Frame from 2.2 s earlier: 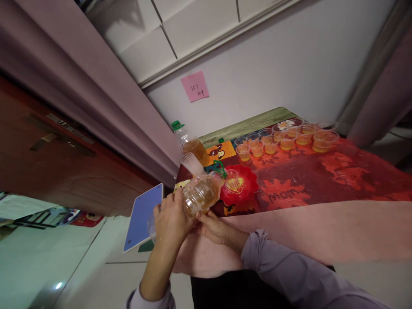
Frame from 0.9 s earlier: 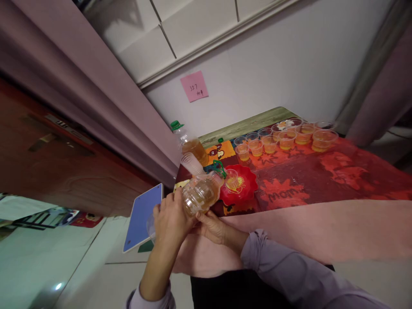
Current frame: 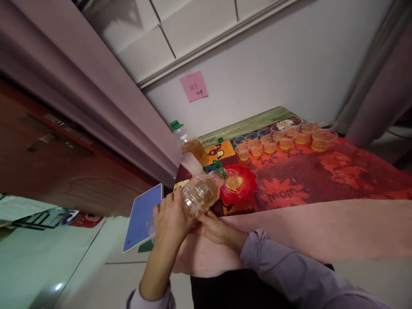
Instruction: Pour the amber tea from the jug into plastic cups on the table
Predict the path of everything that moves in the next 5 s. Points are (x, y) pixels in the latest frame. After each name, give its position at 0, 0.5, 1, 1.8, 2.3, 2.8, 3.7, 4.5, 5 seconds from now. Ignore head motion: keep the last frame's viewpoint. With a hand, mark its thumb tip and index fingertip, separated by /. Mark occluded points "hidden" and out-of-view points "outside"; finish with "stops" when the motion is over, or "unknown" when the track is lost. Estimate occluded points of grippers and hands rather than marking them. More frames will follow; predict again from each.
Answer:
open clear tea jug with green handle: (198, 196) (197, 196) (197, 196) (171, 199) (169, 203) (172, 203) hidden (170, 202) (172, 200)
clear plastic cup: (232, 179) (232, 179) (232, 179) (232, 179) (232, 179) (230, 181) (281, 150) (299, 145) (284, 150)
left hand: (192, 210)/(181, 192) (192, 210)/(181, 192) (192, 210)/(182, 193) (184, 208)/(164, 204) (187, 214)/(165, 211) (187, 214)/(167, 209) unknown
right hand: (196, 214)/(189, 205) (195, 214)/(189, 206) (195, 215)/(189, 207) (197, 206)/(199, 200) (191, 219)/(195, 223) (226, 182)/(229, 170) (278, 153)/(283, 140) (299, 145)/(308, 132) unknown

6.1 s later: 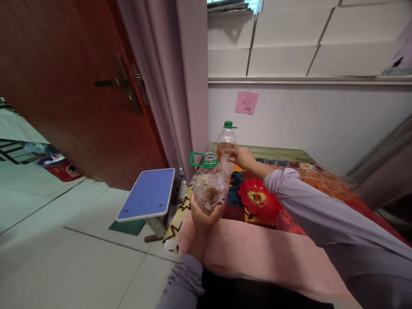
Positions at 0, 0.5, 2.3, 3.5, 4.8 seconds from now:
open clear tea jug with green handle: (210, 184) (208, 183) (228, 185) (234, 188) (235, 189)
clear plastic cup: (228, 158) (260, 186) (263, 189) stops
left hand: (218, 206)/(194, 189) (219, 204)/(195, 189) (231, 204)/(214, 183) (226, 202)/(224, 179) (224, 202)/(225, 178)
right hand: (228, 159)/(229, 158) (264, 186)/(262, 186) unknown

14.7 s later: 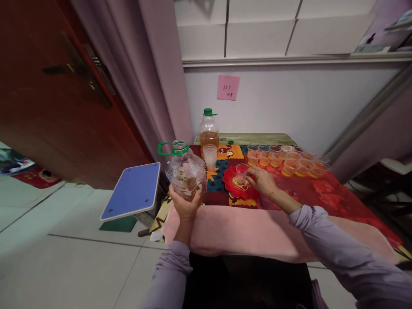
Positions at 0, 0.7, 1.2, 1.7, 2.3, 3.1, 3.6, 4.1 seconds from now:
right hand: (246, 176)/(245, 179) (246, 179)/(244, 179) (243, 177)/(247, 162) (241, 179)/(247, 162) (263, 196)/(269, 184) (246, 182)/(254, 168) (240, 176)/(245, 165) (236, 179)/(245, 163)

